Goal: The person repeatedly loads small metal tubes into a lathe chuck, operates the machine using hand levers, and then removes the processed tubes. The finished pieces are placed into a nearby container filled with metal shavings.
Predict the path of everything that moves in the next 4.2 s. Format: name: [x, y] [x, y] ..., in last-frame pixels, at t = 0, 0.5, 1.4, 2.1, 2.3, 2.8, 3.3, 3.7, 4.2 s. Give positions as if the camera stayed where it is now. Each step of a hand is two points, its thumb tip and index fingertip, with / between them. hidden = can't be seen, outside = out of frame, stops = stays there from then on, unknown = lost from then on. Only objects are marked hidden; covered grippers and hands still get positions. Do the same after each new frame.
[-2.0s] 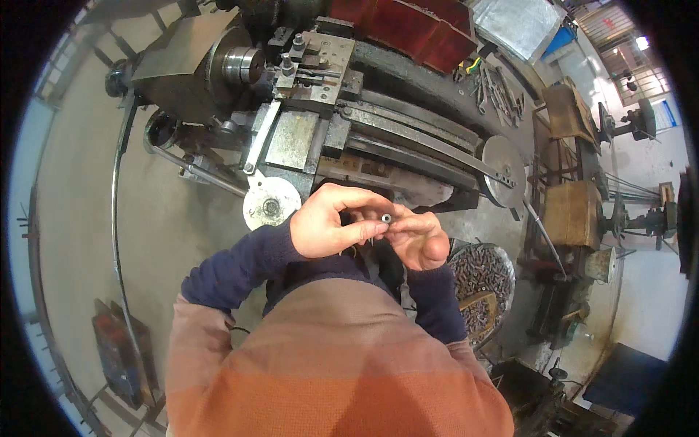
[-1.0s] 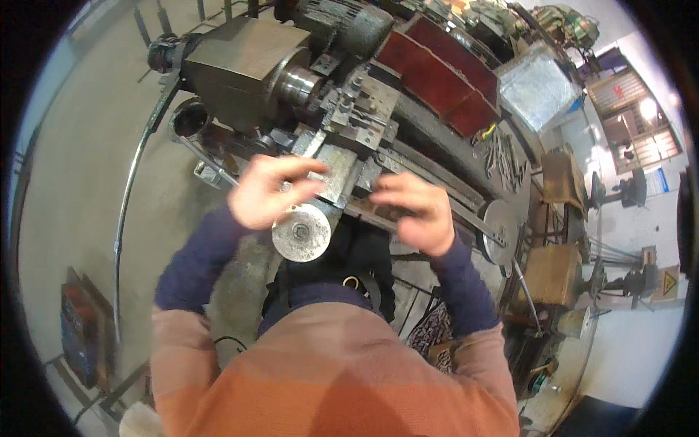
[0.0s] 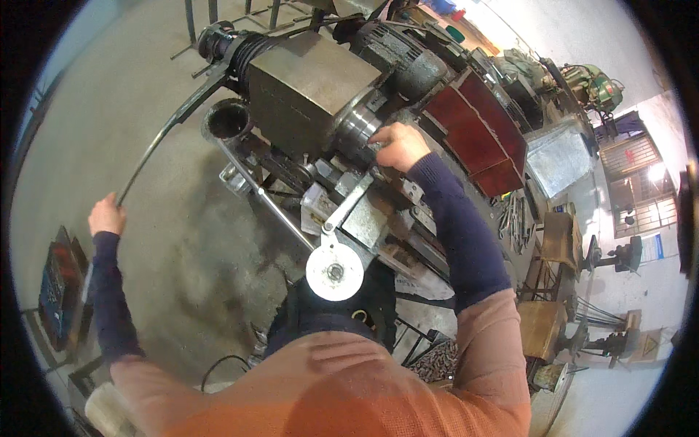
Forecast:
long curved steel lever: [156, 142] [139, 126] [122, 145] stops
straight steel lever with brass disc: [265, 199] [265, 199] [254, 201] [258, 208] [258, 206] [234, 256] [233, 253] [233, 248] [235, 243]
steel lever with large gray disc: [523, 343] [523, 343] [504, 332] [480, 345] [496, 339] [486, 346] [483, 347] [497, 338] [518, 334]
lathe tool slide: [417, 176] [417, 176] [360, 154] [358, 151] [382, 154] [372, 172] [372, 175] [371, 170] [366, 177]
left hand: [112, 206]/[109, 196] [132, 152]/[132, 138] [206, 148]/[205, 154] [214, 153]/[214, 156] [216, 155]/[213, 158] [167, 231]/[169, 237] [169, 223]/[170, 224] [166, 224]/[165, 239] [218, 174]/[209, 168]
right hand: [380, 155]/[372, 143] [401, 158]/[392, 135] [502, 343]/[508, 340] [473, 356]/[476, 359] [489, 349]/[494, 351] [481, 358]/[484, 363] [474, 361]/[477, 367] [493, 348]/[499, 353] [501, 334]/[518, 325]

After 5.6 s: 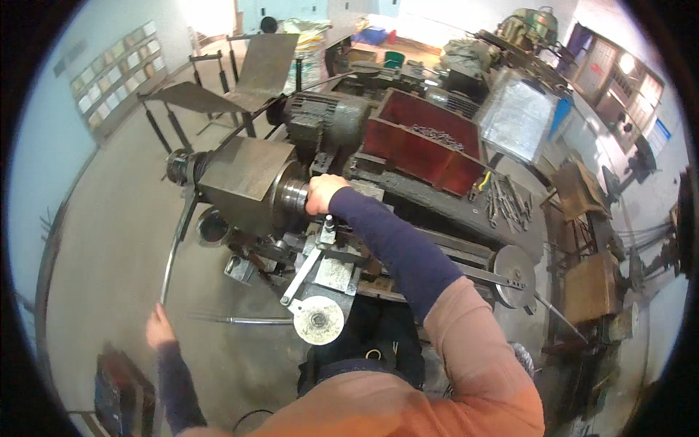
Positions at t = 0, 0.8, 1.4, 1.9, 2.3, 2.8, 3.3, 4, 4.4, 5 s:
small metal tube: hidden hidden hidden hidden [501, 375] [412, 321] [401, 317] [392, 316] [393, 309] [388, 308]
long curved steel lever: [175, 247] [169, 291] stops
left hand: [163, 304]/[161, 315] [252, 295]/[253, 283] [242, 287]/[242, 276] [247, 288]/[247, 277] [247, 276]/[251, 262] [399, 325]/[408, 310] [397, 323]/[403, 314] [392, 323]/[394, 313] [383, 312]/[387, 304] [380, 311]/[384, 304]
right hand: [318, 206]/[320, 198] [536, 292]/[536, 276] [485, 404]/[487, 399] [483, 399]/[482, 399] [501, 388]/[498, 377] [447, 346]/[413, 329] [438, 344]/[404, 327] [414, 344]/[398, 322] [401, 345]/[394, 315] [398, 344]/[387, 314]

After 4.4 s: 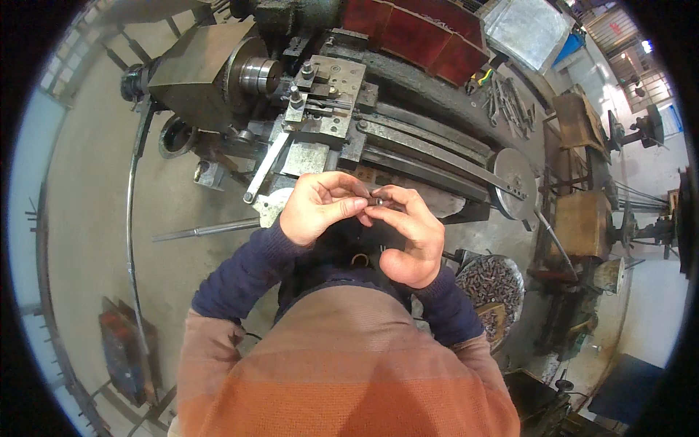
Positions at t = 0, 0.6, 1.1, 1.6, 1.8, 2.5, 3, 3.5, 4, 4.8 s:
small metal tube: [375, 201] [369, 199] [369, 202] [363, 195] [357, 193] [285, 153] [255, 155] [271, 156] [282, 157] [288, 83]
long curved steel lever: [129, 224] [129, 224] [129, 224] [129, 224] [129, 224] [129, 224] [129, 224] [129, 224] [129, 224] [135, 180]
left hand: [362, 205]/[367, 195] [358, 203]/[364, 195] [358, 203]/[361, 189] [354, 201]/[359, 188] [355, 203]/[352, 188] [280, 146]/[286, 151] [247, 156]/[261, 166] [256, 155]/[279, 172] [271, 156]/[287, 171] [143, 247]/[133, 242]
right hand: [386, 249]/[376, 208] [382, 248]/[366, 207] [381, 245]/[365, 209] [372, 243]/[367, 204] [361, 237]/[359, 203] [318, 183]/[286, 168] [286, 176]/[263, 163] [312, 188]/[275, 167] [317, 187]/[281, 169] [299, 88]/[295, 84]

